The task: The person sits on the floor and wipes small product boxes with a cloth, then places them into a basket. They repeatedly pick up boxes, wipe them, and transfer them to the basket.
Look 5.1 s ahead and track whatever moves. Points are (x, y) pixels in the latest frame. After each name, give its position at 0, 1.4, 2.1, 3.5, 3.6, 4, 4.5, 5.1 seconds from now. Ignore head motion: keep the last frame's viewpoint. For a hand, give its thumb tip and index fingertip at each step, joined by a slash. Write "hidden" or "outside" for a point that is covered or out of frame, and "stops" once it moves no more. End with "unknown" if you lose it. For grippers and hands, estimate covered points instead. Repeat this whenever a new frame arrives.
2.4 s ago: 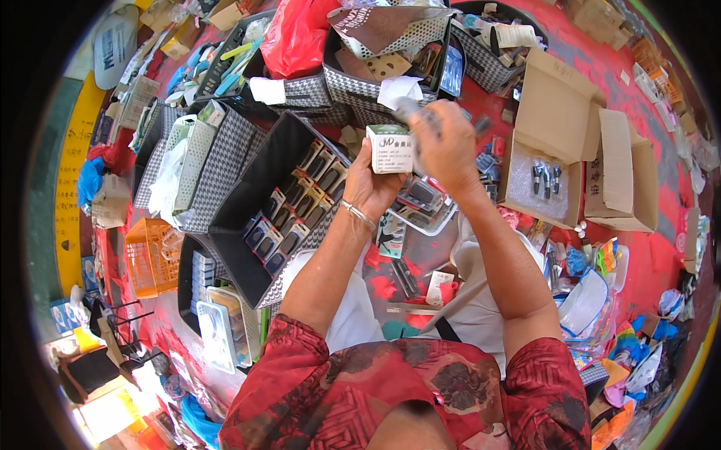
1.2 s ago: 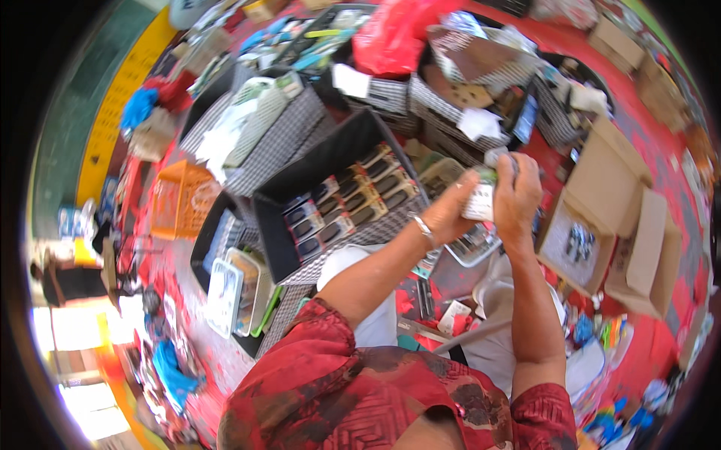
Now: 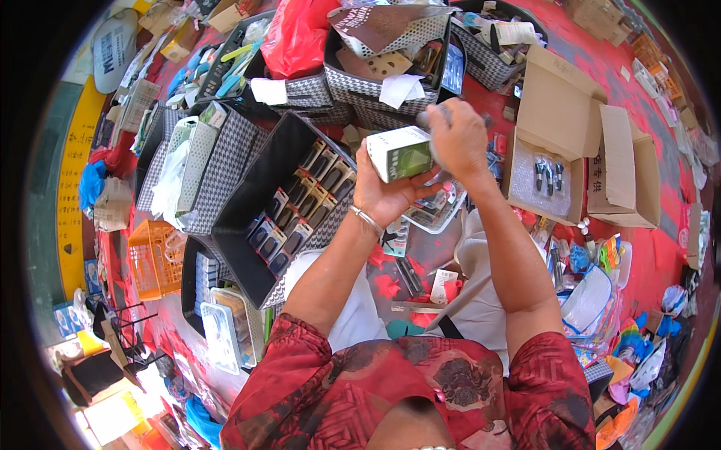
green and white product box: (400, 154) (408, 154) (412, 148) (404, 138) (400, 137) (403, 139) (422, 161) (393, 154)
grey wiping cloth: (435, 121) (448, 142) (471, 139) (456, 141) (451, 121) (484, 122) (462, 128) (446, 173)
left hand: (371, 141)/(416, 134) (388, 150)/(409, 129) (416, 176)/(406, 126) (394, 147)/(387, 130) (393, 145)/(384, 130) (405, 167)/(379, 120) (413, 188)/(413, 146) (389, 181)/(384, 140)
right hand: (428, 107)/(436, 114) (446, 103)/(437, 114) (499, 92)/(489, 99) (448, 105)/(452, 113) (445, 110)/(449, 112) (482, 95)/(488, 97) (456, 106)/(466, 108) (429, 153)/(423, 118)

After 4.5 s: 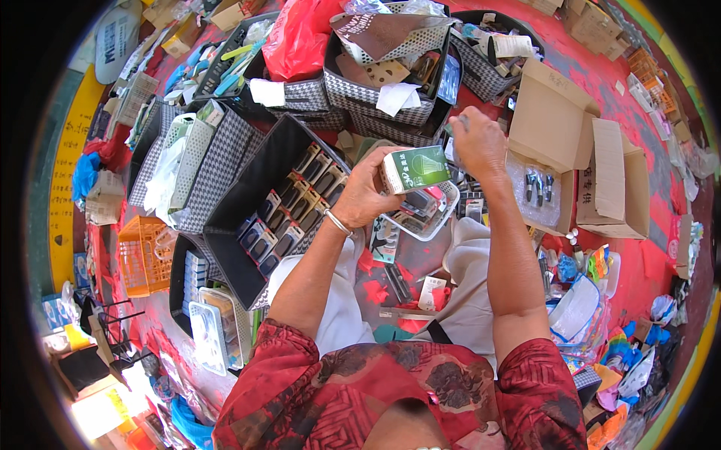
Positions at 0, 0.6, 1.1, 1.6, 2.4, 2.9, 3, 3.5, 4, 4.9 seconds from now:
green and white product box: (416, 169) (388, 161) (361, 175) (368, 146) (396, 162) (396, 164) (392, 166) (374, 163) (385, 154) (386, 152)
grey wiping cloth: (456, 137) (439, 181) (405, 195) (393, 189) (414, 206) (414, 207) (413, 210) (391, 209) (404, 202) (401, 206)
white perforated plastic basket: (185, 162) (185, 162) (185, 162) (185, 162) (187, 156) (184, 156) (182, 157) (154, 163) (136, 253) (176, 239)
white plastic bag: (162, 180) (162, 180) (162, 180) (162, 180) (165, 178) (164, 182) (162, 184) (132, 194) (128, 283) (154, 269)
left hand: (406, 195)/(408, 153) (383, 187)/(379, 146) (356, 193)/(346, 139) (279, 220)/(282, 208) (165, 188)/(182, 182) (178, 187)/(189, 180) (175, 187)/(186, 179) (146, 200)/(165, 199) (142, 283)/(151, 271) (185, 294)/(188, 282)
right hand: (452, 116)/(461, 118) (424, 161)/(419, 127) (374, 196)/(383, 161) (370, 162)/(377, 140) (392, 190)/(406, 169) (389, 190)/(410, 174) (387, 191)/(407, 174) (374, 185)/(383, 172) (388, 174)/(394, 161) (389, 169)/(394, 160)

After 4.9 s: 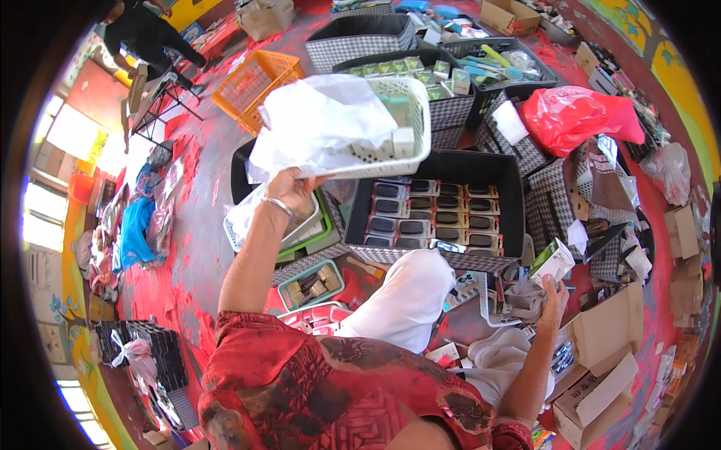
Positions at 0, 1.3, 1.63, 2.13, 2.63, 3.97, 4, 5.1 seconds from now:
green and white product box: (552, 263) (542, 261) (537, 234) (514, 213) (529, 264) (534, 247) stops
grey wiping cloth: (525, 299) (524, 297) (520, 279) (507, 260) (516, 300) (524, 290) (523, 290) (525, 284)
white perforated plastic basket: (355, 127) (343, 144) (351, 167) (319, 161) (363, 77) (375, 75) stops
white plastic bag: (319, 124) (310, 147) (317, 166) (291, 164) (334, 72) (365, 75) (365, 75) (367, 63)
left hand: (305, 169)/(315, 162) (302, 191)/(312, 185) (300, 216)/(309, 209) (283, 210)/(291, 203) (334, 95)/(341, 94) (374, 104)/(375, 99) (372, 99)/(372, 96) (383, 55)/(379, 56)
right hand: (547, 276)/(546, 270) (539, 275)/(539, 269) (532, 248)/(532, 243) (514, 230)/(511, 226) (530, 280)/(526, 273) (534, 263)/(533, 256) (533, 264)/(532, 257) (527, 262)/(540, 260)

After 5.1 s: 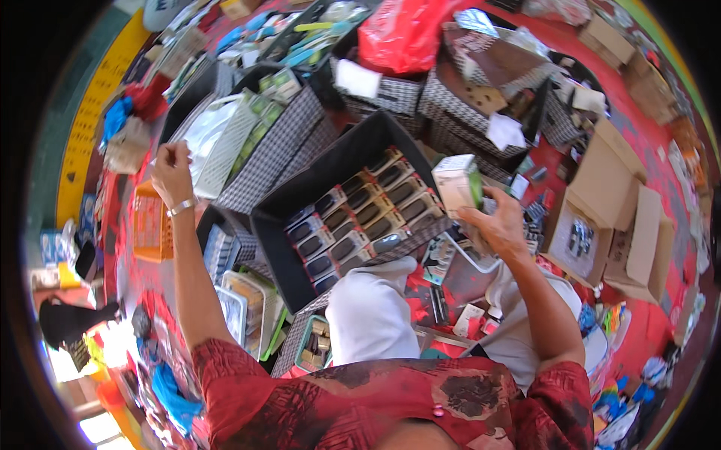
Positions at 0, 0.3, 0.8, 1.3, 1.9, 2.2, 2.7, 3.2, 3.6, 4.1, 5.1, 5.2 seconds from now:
green and white product box: (457, 186) (458, 178) (453, 193) (491, 208) (398, 143) (280, 121) (257, 109) stops
green and white product box: (518, 186) (518, 186) (518, 186) (518, 186) (518, 186) (518, 186) (518, 186) (518, 186) (518, 186) (522, 185) (531, 184) (542, 182)
grey wiping cloth: (479, 231) (486, 211) (501, 197) (528, 196) (500, 232) (497, 235) (506, 242) (530, 231) (584, 203) (486, 213) (479, 243) (484, 242)
left hand: (185, 144)/(185, 146) (440, 207)/(405, 146) (469, 210)/(462, 177) (492, 211)/(493, 176) (386, 143)/(382, 137) (266, 121)/(268, 120) (272, 141)/(267, 140) (341, 163)/(344, 155) (492, 216)/(479, 202) (487, 207)/(489, 205) (482, 253)/(472, 215) (488, 245)/(474, 209)
right hand: (462, 211)/(478, 192) (460, 206)/(484, 187) (501, 189)/(507, 180) (542, 168)/(532, 170) (501, 194)/(496, 203) (501, 199)/(496, 206) (505, 208)/(502, 217) (552, 188)/(546, 193) (608, 187)/(603, 186) (536, 185)/(529, 189) (529, 189)/(532, 179) (542, 193)/(538, 176)

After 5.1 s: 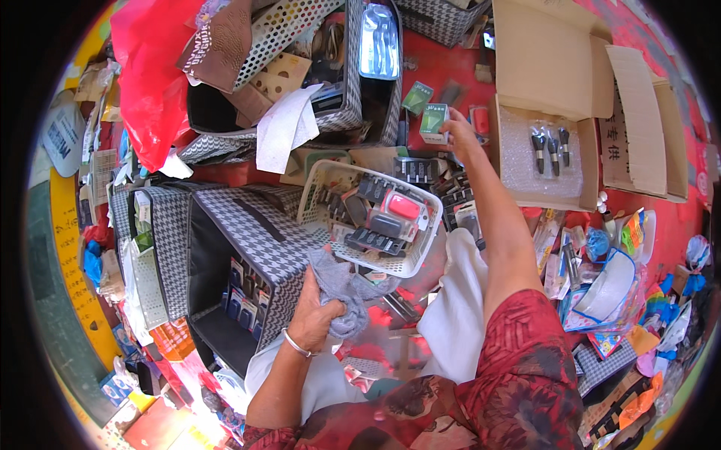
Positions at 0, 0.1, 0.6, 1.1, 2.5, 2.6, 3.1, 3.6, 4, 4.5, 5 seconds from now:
green and white product box: (434, 123) (437, 120) (319, 241) (308, 248) (303, 244) (308, 249) (329, 248) (300, 247) (308, 245) (326, 240) (319, 245)
grey wiping cloth: (342, 290) (345, 290) (326, 286) (322, 307) (298, 241) (301, 238) (312, 196) (311, 238) (375, 182) (364, 174) (379, 240)
left hand: (343, 309)/(328, 250) (342, 300)/(323, 244) (300, 251)/(311, 234) (284, 248)/(310, 230) (288, 241)/(314, 217) (283, 240)/(313, 217) (290, 234)/(324, 217) (261, 235)/(305, 218) (319, 252)/(310, 220) (348, 265)/(320, 227) (325, 287)/(288, 203)
right hand: (440, 127)/(443, 107) (453, 130)/(440, 104) (343, 258)/(318, 211) (340, 264)/(317, 217) (301, 250)/(286, 219) (308, 250)/(287, 223) (323, 196)/(314, 182) (319, 249)/(307, 233) (369, 159)/(363, 154) (344, 174)/(348, 171) (354, 243)/(324, 210)

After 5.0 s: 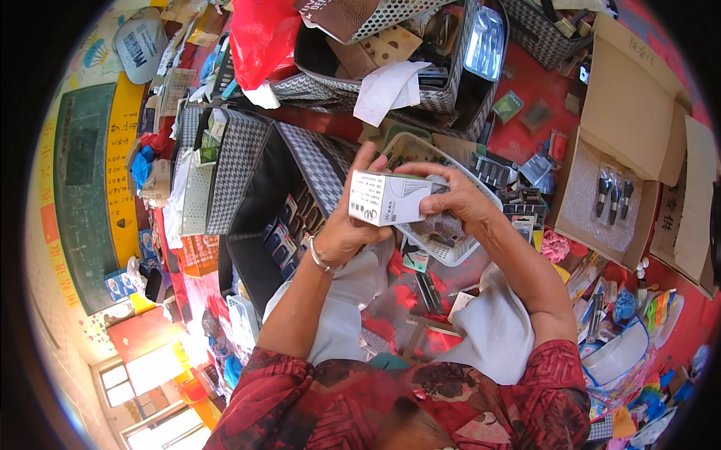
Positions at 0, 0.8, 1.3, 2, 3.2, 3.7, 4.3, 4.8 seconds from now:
green and white product box: (389, 199) (378, 196) (372, 193) (357, 189) (372, 203) (387, 190) (343, 175) (355, 191)
grey wiping cloth: (443, 214) (420, 189) (436, 172) (412, 176) (392, 182) (401, 151) (410, 171) (425, 149)
left hand: (384, 235)/(372, 154) (349, 206)/(380, 181) (331, 187)/(381, 174) (326, 177)/(357, 172) (369, 190)/(396, 186) (358, 177)/(389, 172) (310, 169)/(352, 156) (311, 181)/(374, 171)
right hand: (422, 207)/(402, 172) (359, 210)/(369, 182) (424, 145)/(425, 148) (400, 181)/(407, 170) (375, 208)/(374, 168) (384, 149)/(387, 139) (390, 170)/(395, 167) (421, 115)/(419, 121)

